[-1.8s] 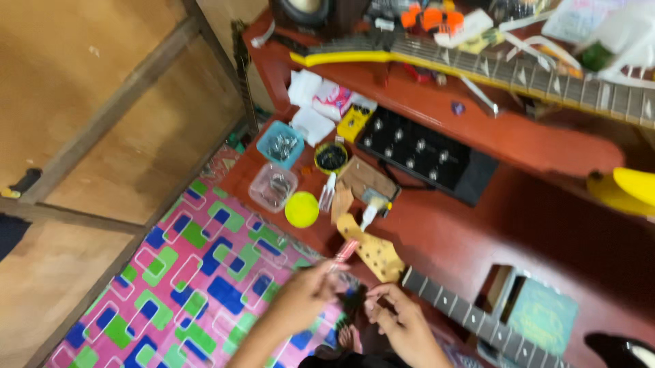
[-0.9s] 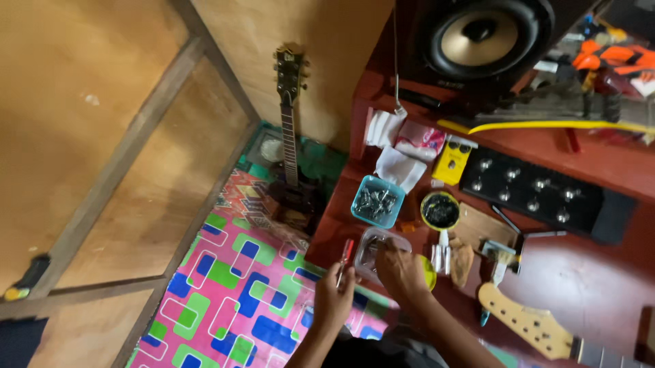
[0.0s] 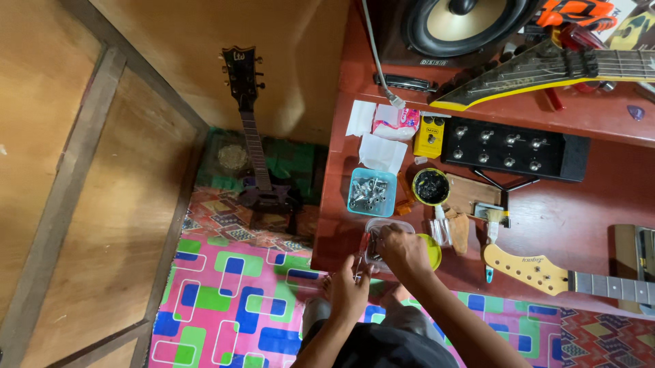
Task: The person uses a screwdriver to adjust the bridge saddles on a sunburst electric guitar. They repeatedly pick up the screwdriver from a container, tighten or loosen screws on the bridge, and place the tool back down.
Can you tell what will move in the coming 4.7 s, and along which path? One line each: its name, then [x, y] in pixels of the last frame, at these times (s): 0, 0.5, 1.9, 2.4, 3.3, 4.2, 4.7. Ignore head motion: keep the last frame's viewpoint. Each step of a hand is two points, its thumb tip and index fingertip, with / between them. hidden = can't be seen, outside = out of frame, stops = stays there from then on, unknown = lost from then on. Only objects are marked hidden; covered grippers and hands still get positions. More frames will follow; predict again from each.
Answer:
red-handled screwdriver: [361, 249] [349, 258] outside outside outside outside outside
small silver screw: hidden [379, 241] outside outside hidden outside hidden
left hand: [371, 266]/[361, 268] [364, 268]/[362, 269] outside outside outside outside outside
right hand: [385, 240]/[387, 239] [389, 247]/[388, 247] outside outside outside outside outside

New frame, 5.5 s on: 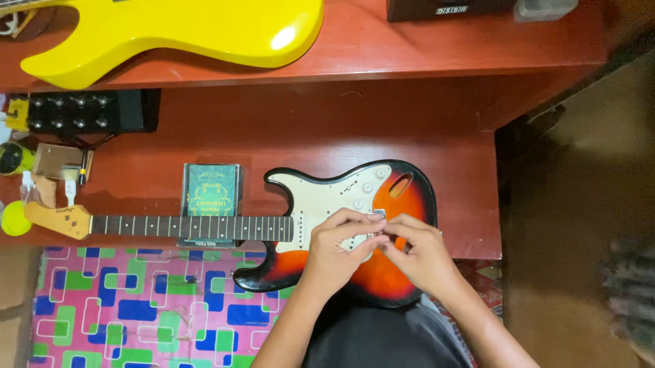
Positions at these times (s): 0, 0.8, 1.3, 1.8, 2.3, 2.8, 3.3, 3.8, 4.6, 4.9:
red-handled screwdriver: [381, 231] [376, 236] [374, 231] [384, 230] [370, 238] [371, 235] [372, 232] [373, 229] stops
left hand: [384, 237]/[385, 227] [377, 239]/[386, 229] [374, 244]/[385, 220] [380, 237]/[391, 223] [381, 244]/[386, 237] [370, 253]/[378, 262] [382, 243]/[376, 223] [389, 245]/[397, 231] [380, 237]/[392, 228] [383, 236]/[391, 231]
right hand: [380, 240]/[379, 240] [376, 241]/[373, 237] [377, 246]/[395, 223] [399, 255]/[378, 233] [391, 245]/[392, 244] [387, 253]/[378, 253] [394, 241]/[381, 234] [402, 231]/[398, 233] [395, 238]/[402, 233] [385, 237]/[402, 231]

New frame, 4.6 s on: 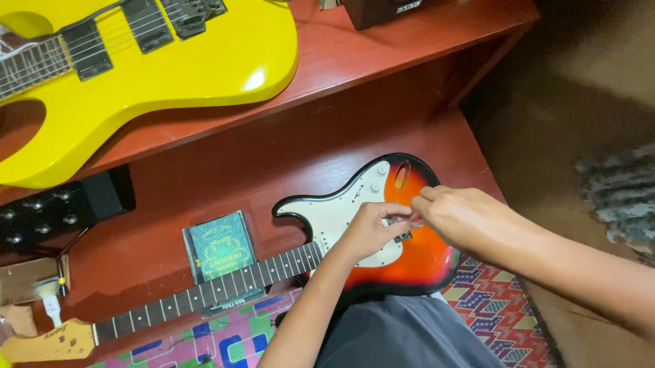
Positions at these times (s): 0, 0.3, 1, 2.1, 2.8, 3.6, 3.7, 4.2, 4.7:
left hand: [411, 226]/[418, 214] [414, 224]/[419, 216] [409, 221]/[414, 215] [403, 228]/[410, 229] [413, 224]/[418, 216] [408, 219]/[418, 219] [405, 223]/[413, 218] [407, 224]/[415, 219] [408, 215]/[416, 211]
right hand: [426, 222]/[430, 214] [418, 223]/[430, 213] [419, 217]/[424, 215] [415, 221]/[424, 216] [421, 218]/[428, 217] [410, 205]/[419, 204] [411, 213]/[415, 206] [411, 215]/[426, 211] [410, 198]/[418, 198]

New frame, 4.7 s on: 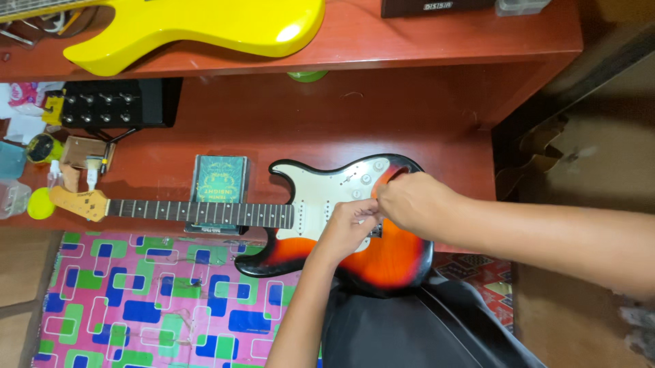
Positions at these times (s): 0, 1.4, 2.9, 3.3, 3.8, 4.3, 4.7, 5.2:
red-handled screwdriver: hidden [152, 242] outside outside outside outside outside outside
small silver screw: hidden hidden hidden hidden hidden [53, 154] [28, 153] [7, 201]
left hand: [381, 216]/[390, 215] [147, 249]/[170, 235] outside outside outside/[1, 203] outside outside outside
right hand: [391, 202]/[398, 205] [294, 235]/[319, 226] [49, 200]/[47, 201] [40, 199]/[43, 196] [33, 175]/[35, 172] [48, 155]/[60, 154] [23, 154]/[39, 157] [5, 207]/[11, 204]

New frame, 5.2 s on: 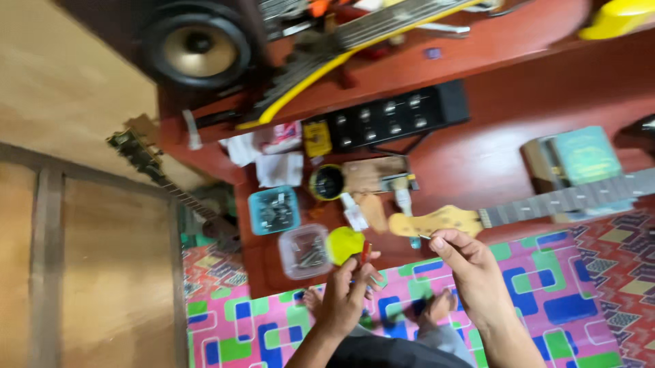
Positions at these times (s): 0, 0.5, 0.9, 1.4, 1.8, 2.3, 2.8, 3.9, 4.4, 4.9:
red-handled screwdriver: [364, 257] outside outside outside outside outside outside outside outside outside
small silver screw: [426, 237] outside outside outside outside outside hidden outside outside outside
left hand: [368, 265]/[378, 255] outside outside outside outside outside outside outside stops
right hand: [435, 243]/[432, 240] outside outside outside outside outside outside outside outside outside

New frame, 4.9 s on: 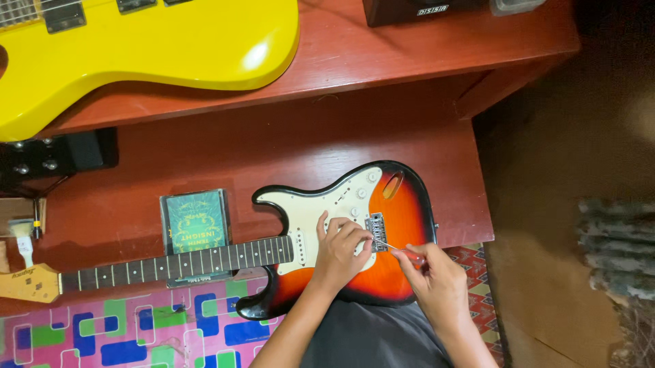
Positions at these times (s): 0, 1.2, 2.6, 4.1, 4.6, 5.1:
red-handled screwdriver: [405, 255] [396, 232] [395, 235] [385, 231] [379, 231] [376, 237]
left hand: [369, 239]/[369, 240] [403, 240]/[403, 224] [394, 240]/[403, 231] [388, 241]/[393, 227] [386, 240]/[395, 229] [388, 243]/[389, 241]
right hand: [397, 257]/[411, 256] [394, 239]/[393, 227] [395, 245]/[396, 235] [407, 229]/[403, 234] [402, 231]/[401, 228] [388, 246]/[400, 239]

